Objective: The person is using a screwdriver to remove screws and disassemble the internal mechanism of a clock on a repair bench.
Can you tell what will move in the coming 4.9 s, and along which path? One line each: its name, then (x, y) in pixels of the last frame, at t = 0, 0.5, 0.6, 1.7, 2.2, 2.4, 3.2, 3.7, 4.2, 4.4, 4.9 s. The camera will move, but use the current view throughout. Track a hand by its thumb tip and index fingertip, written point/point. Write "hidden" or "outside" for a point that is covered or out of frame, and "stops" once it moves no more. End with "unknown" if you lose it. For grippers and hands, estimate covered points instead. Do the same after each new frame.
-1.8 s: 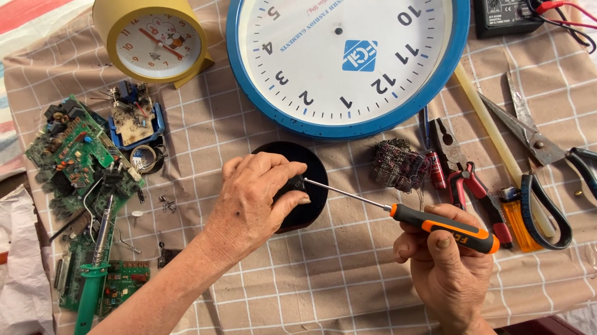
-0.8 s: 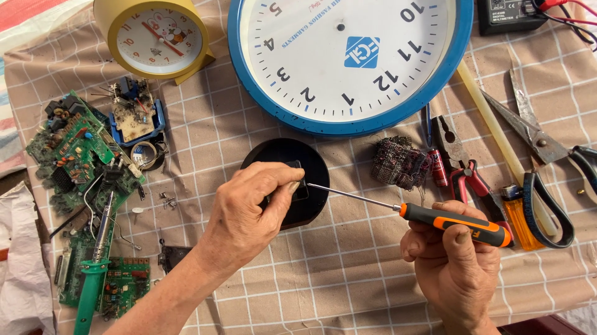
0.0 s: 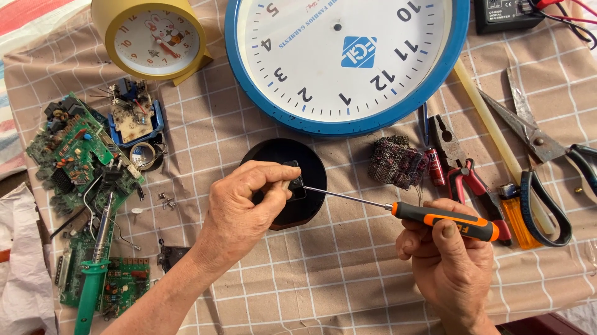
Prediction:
orange and black screwdriver: (424, 216) (427, 218) (426, 218) (416, 220) (416, 221) (413, 221) (417, 222) (458, 178) (385, 130) (381, 131) (357, 135)
left hand: (282, 186)/(298, 175) (285, 170)/(305, 177) (283, 167)/(299, 185) (289, 170)/(308, 181) (290, 170)/(306, 185) (285, 176)/(307, 183) (294, 175)/(306, 161) (238, 168)/(228, 154) (237, 170)/(233, 158) (233, 169)/(231, 163) (232, 167)/(232, 166)
right hand: (445, 226)/(437, 206) (445, 228)/(437, 208) (445, 229)/(437, 209) (426, 235)/(425, 209) (427, 235)/(425, 209) (423, 235)/(423, 210) (429, 237)/(427, 210) (490, 185)/(487, 151) (391, 115)/(394, 115) (378, 116)/(382, 121) (354, 123)/(358, 119)

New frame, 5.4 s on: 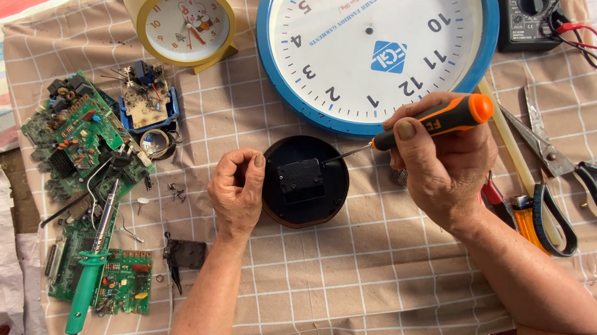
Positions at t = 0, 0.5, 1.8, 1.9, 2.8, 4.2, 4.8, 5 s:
orange and black screwdriver: (409, 131) (442, 118) (426, 140) (425, 142) (427, 131) (416, 109) stops
right hand: (407, 120)/(412, 114) (455, 102)/(449, 98) (423, 134)/(423, 121) (421, 136)/(423, 121) (429, 124)/(426, 115) (429, 101)/(417, 92) (427, 102)/(414, 96) (424, 89)/(421, 92)

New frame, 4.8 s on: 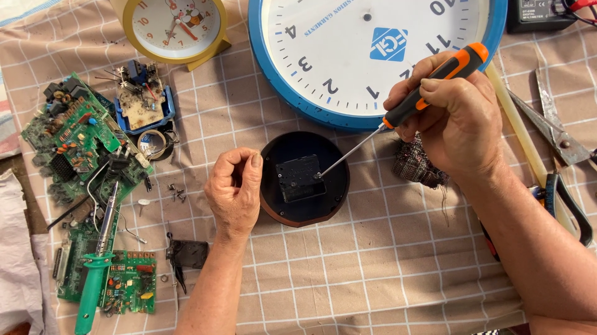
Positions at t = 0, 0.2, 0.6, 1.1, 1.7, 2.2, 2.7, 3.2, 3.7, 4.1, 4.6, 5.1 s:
orange and black screwdriver: (415, 100) (416, 99) (426, 96) (433, 105) (410, 103) (412, 102) (412, 102) (411, 102) (410, 102) (411, 101) (423, 95) (420, 96)
left hand: (256, 157)/(255, 155) (256, 157)/(254, 155) (256, 158)/(255, 156) (259, 158)/(256, 156) (256, 156)/(254, 154) (258, 160)/(255, 155) (260, 161)/(259, 157) (329, 213)/(316, 169) (331, 215)/(316, 170) (331, 215)/(316, 170) (331, 215)/(314, 171) (330, 216)/(312, 166)
right hand: (427, 92)/(413, 87) (424, 78)/(420, 81) (434, 70)/(433, 80) (443, 80)/(447, 78) (419, 81)/(419, 87) (420, 87)/(417, 83) (423, 91)/(418, 81) (421, 93)/(414, 83) (420, 93)/(414, 83) (421, 91)/(417, 80) (433, 85)/(427, 75) (432, 89)/(426, 76)

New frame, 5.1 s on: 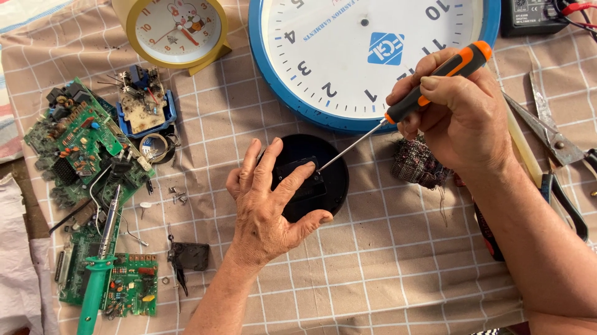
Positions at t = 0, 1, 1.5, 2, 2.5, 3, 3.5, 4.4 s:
orange and black screwdriver: (416, 98) (412, 103) (410, 103) (411, 102) (437, 90) (430, 146) (427, 117) (411, 122)
left hand: (329, 216)/(311, 167) (329, 214)/(314, 171) (330, 215)/(320, 175) (339, 216)/(318, 174) (342, 221)/(317, 170) (253, 173)/(248, 148) (257, 167)/(258, 146) (255, 168)/(259, 147)
right hand: (427, 90)/(422, 78) (422, 93)/(413, 80) (420, 93)/(411, 82) (419, 91)/(410, 84) (450, 82)/(441, 66) (414, 118)/(413, 114) (419, 95)/(431, 92) (402, 100)/(411, 101)

